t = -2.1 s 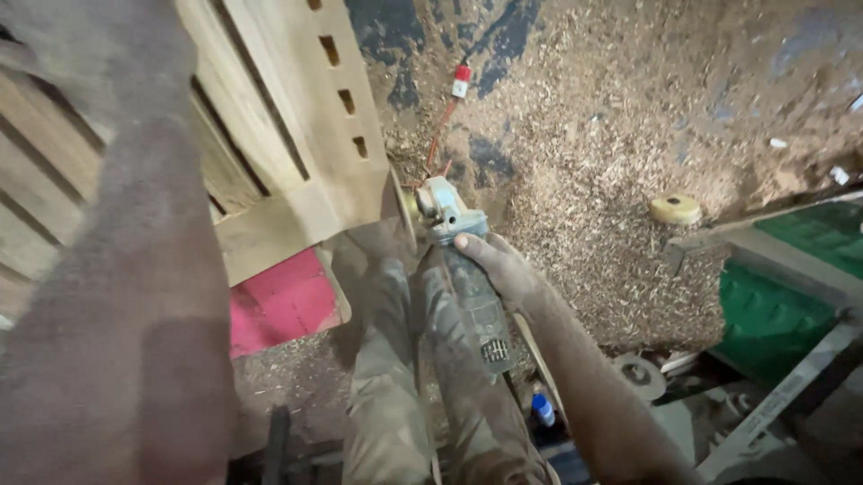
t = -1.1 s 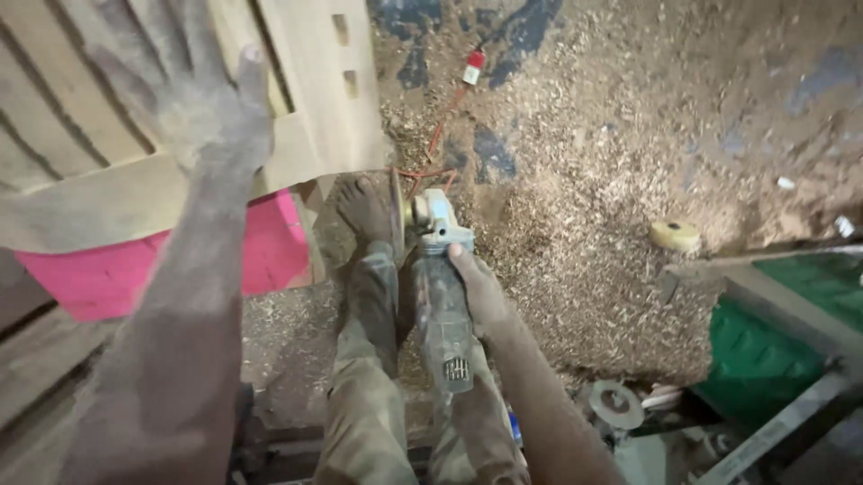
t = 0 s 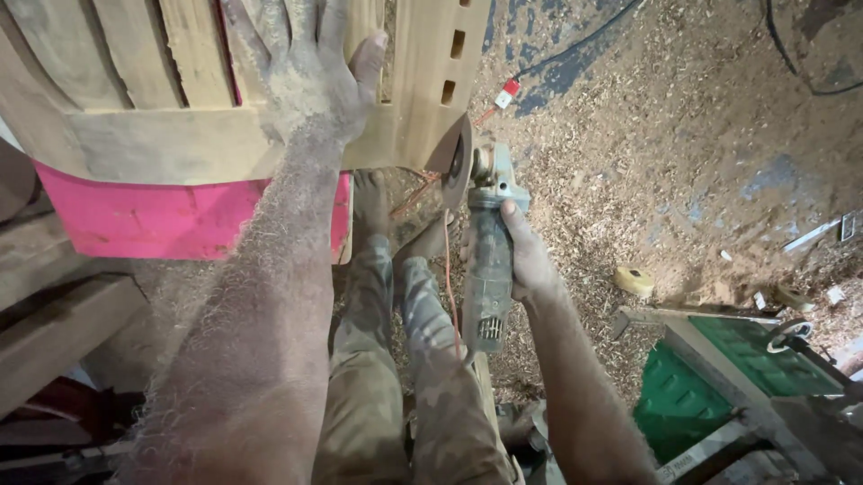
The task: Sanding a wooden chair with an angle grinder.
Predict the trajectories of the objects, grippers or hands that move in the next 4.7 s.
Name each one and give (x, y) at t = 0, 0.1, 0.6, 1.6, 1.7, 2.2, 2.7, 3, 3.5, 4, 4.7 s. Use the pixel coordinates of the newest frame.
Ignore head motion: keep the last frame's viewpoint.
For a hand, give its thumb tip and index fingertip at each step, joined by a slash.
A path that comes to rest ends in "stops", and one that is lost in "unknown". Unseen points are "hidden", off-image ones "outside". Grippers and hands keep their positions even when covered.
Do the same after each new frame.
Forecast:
grey angle grinder with sanding disc: (489, 240) (484, 251) (470, 280) (484, 231) (482, 226) (515, 165) (555, 70) (588, 9) outside outside outside
left hand: (380, 30)/outside (380, 29)/outside (378, 37)/outside (348, 23)/outside (346, 23)/outside (359, 26)/outside (391, 34)/outside (400, 37)/outside (407, 76)/(370, 9) (408, 86)/(360, 34) (407, 64)/outside
right hand: (514, 201)/(473, 218) (506, 213)/(470, 227) (487, 250)/(461, 251) (493, 205)/(474, 191) (491, 200)/(468, 189) (530, 130)/(498, 135) (576, 21)/(530, 51) outside outside outside outside

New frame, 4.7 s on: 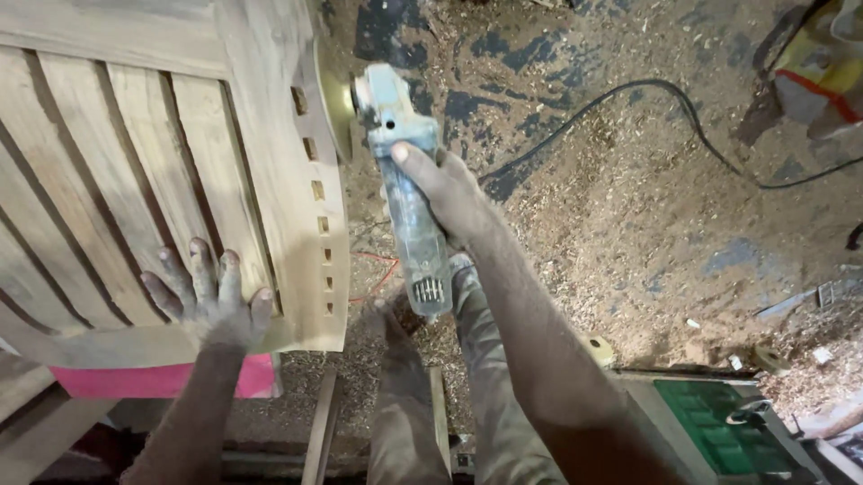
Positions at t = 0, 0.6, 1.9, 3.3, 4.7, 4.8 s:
grey angle grinder with sanding disc: (407, 182) (400, 247) (386, 326) (371, 416) (395, 362) (394, 373)
left hand: (265, 290)/(227, 248) (256, 279)/(216, 240) (245, 227)/(203, 180) (269, 195)/(216, 145) (282, 204)/(239, 156) (282, 202)/(240, 156)
right hand: (399, 151)/(391, 159) (394, 219)/(386, 208) (384, 301)/(373, 298) (375, 380)/(361, 381) (416, 325)/(384, 341) (410, 337)/(384, 347)

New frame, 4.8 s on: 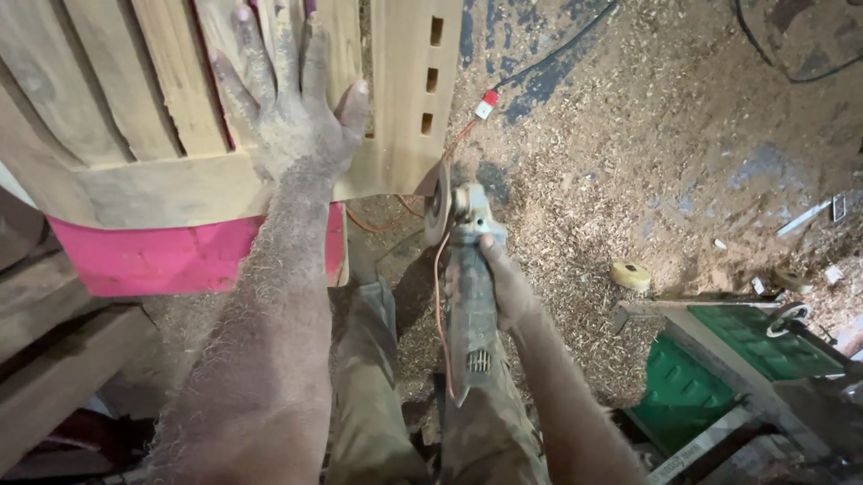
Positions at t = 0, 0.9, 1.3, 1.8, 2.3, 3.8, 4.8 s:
grey angle grinder with sanding disc: (471, 276) (515, 195) (520, 181) (517, 199) (528, 136) outside (503, 157)
left hand: (358, 83)/(313, 24) (376, 82)/(339, 35) (378, 78)/(335, 27) (377, 69)/(336, 34) (378, 58)/(335, 14) (379, 84)/(341, 46) (336, 83)/(290, 16)
right hand: (491, 237)/(454, 255) (539, 148)/(491, 173) (544, 133)/(500, 159) (535, 153)/(493, 172) (550, 81)/(505, 118) outside (510, 114)/(482, 138)

